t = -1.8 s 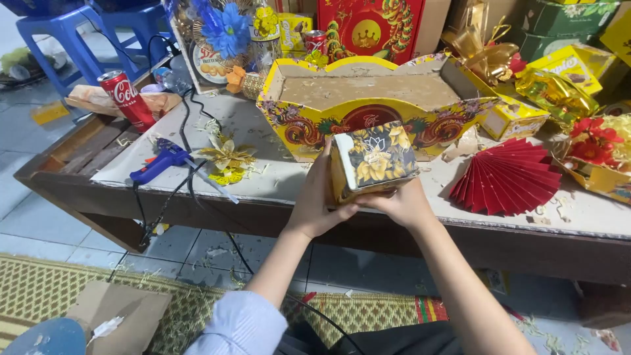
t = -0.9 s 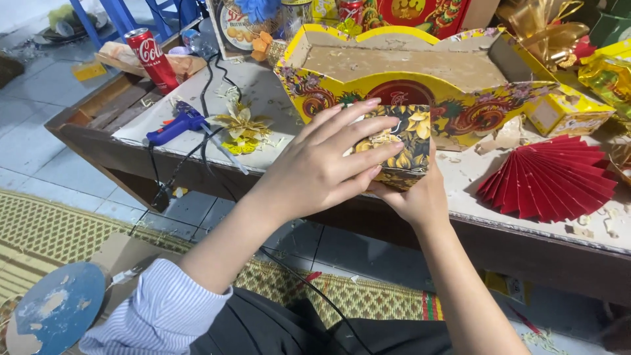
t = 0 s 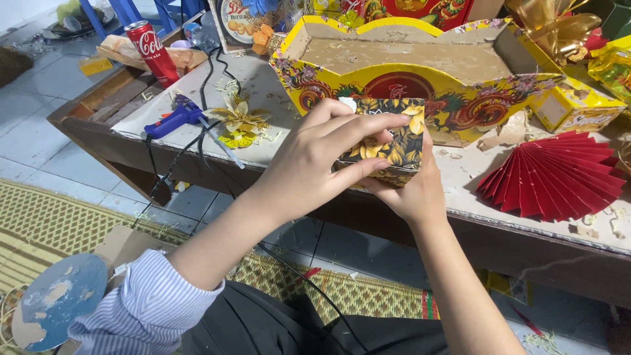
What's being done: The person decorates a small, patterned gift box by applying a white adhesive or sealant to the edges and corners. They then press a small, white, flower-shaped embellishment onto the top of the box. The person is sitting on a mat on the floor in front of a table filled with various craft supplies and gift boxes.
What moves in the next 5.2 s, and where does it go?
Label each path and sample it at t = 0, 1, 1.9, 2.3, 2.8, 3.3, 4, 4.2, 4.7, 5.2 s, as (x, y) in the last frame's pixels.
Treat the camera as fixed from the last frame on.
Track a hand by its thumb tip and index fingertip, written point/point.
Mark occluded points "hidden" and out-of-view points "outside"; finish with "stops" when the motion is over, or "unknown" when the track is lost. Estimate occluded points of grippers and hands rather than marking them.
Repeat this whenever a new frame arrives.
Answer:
left hand: (383, 166)/(402, 121) (369, 156)/(375, 151) (373, 151)/(382, 145) (375, 154)/(380, 146) (381, 149)/(370, 149) (384, 148)/(377, 146) (385, 150)/(375, 136) (383, 163)/(369, 141) (389, 151)/(372, 137) (392, 142)/(383, 117)
right hand: (362, 178)/(388, 131) (359, 183)/(380, 136) (358, 183)/(396, 124) (358, 184)/(394, 126) (356, 184)/(384, 133) (356, 183)/(381, 135) (356, 182)/(387, 129) (355, 184)/(389, 128) (356, 183)/(388, 129) (355, 182)/(407, 122)

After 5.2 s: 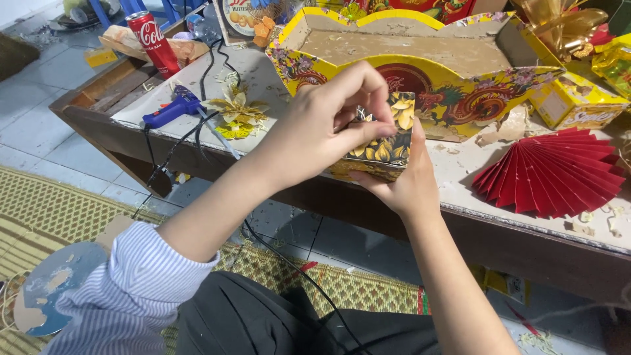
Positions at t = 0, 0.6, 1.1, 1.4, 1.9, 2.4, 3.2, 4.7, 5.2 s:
left hand: (389, 132)/(380, 106) (387, 142)/(389, 122) (475, 73)/(499, 57) (471, 56)/(494, 45) (467, 65)/(489, 47) (483, 67)/(465, 65) (422, 79)/(455, 48) (378, 158)/(396, 143) (378, 156)/(406, 135)

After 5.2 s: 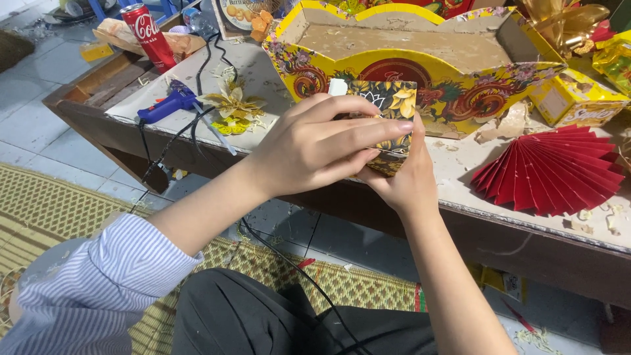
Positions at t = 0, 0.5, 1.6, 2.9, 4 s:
left hand: (373, 150)/(400, 128) (377, 156)/(381, 122) (383, 153)/(383, 125) (374, 143)/(380, 129) (376, 145)/(379, 118)
right hand: (356, 161)/(407, 109) (361, 163)/(405, 108) (349, 167)/(396, 117) (351, 166)/(409, 109) (350, 165)/(402, 109)

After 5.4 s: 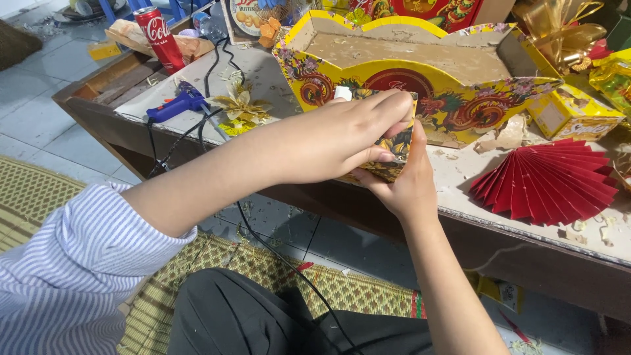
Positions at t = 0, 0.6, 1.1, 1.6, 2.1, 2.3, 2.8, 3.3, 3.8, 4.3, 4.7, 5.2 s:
left hand: (377, 151)/(393, 118) (377, 151)/(391, 122) (377, 150)/(391, 123) (387, 155)/(395, 119) (378, 151)/(406, 138) (378, 156)/(399, 139) (366, 158)/(389, 126) (366, 158)/(396, 122) (365, 155)/(401, 124) (372, 142)/(406, 120) (371, 156)/(401, 116) (374, 155)/(408, 112)
right hand: (353, 171)/(410, 116) (354, 171)/(414, 117) (355, 172)/(412, 116) (354, 171)/(412, 118) (357, 171)/(414, 120) (357, 171)/(417, 120) (355, 173)/(406, 124) (353, 173)/(407, 124) (355, 172)/(407, 128) (357, 168)/(403, 131) (355, 171)/(409, 127) (356, 171)/(402, 130)

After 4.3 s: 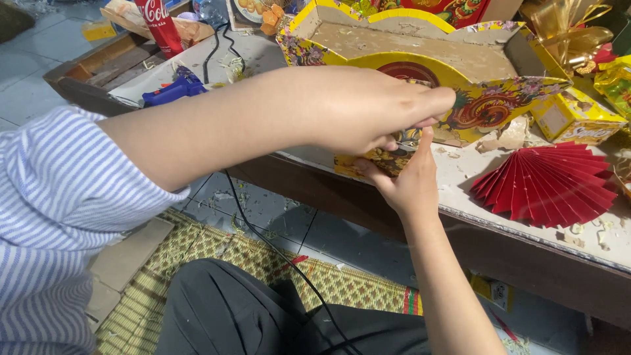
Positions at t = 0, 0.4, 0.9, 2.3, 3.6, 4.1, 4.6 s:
left hand: (379, 135)/(416, 114) (379, 149)/(414, 109) (382, 148)/(419, 105) (378, 152)/(423, 106) (382, 146)/(420, 124) (374, 138)/(408, 107) (371, 133)/(411, 106)

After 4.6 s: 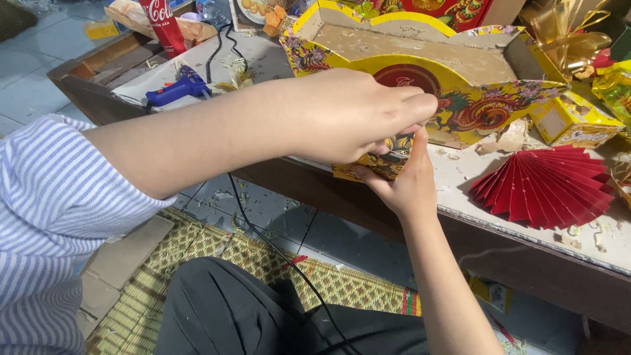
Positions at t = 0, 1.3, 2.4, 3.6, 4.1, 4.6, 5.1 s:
left hand: (372, 133)/(412, 107) (368, 135)/(403, 115) (368, 140)/(401, 119) (386, 138)/(425, 108) (395, 137)/(393, 114) (386, 123)/(398, 87) (386, 139)/(408, 108)
right hand: (357, 168)/(405, 126) (359, 167)/(401, 132) (357, 167)/(400, 132) (357, 174)/(408, 117) (355, 172)/(413, 114) (358, 164)/(408, 111) (356, 167)/(407, 113)

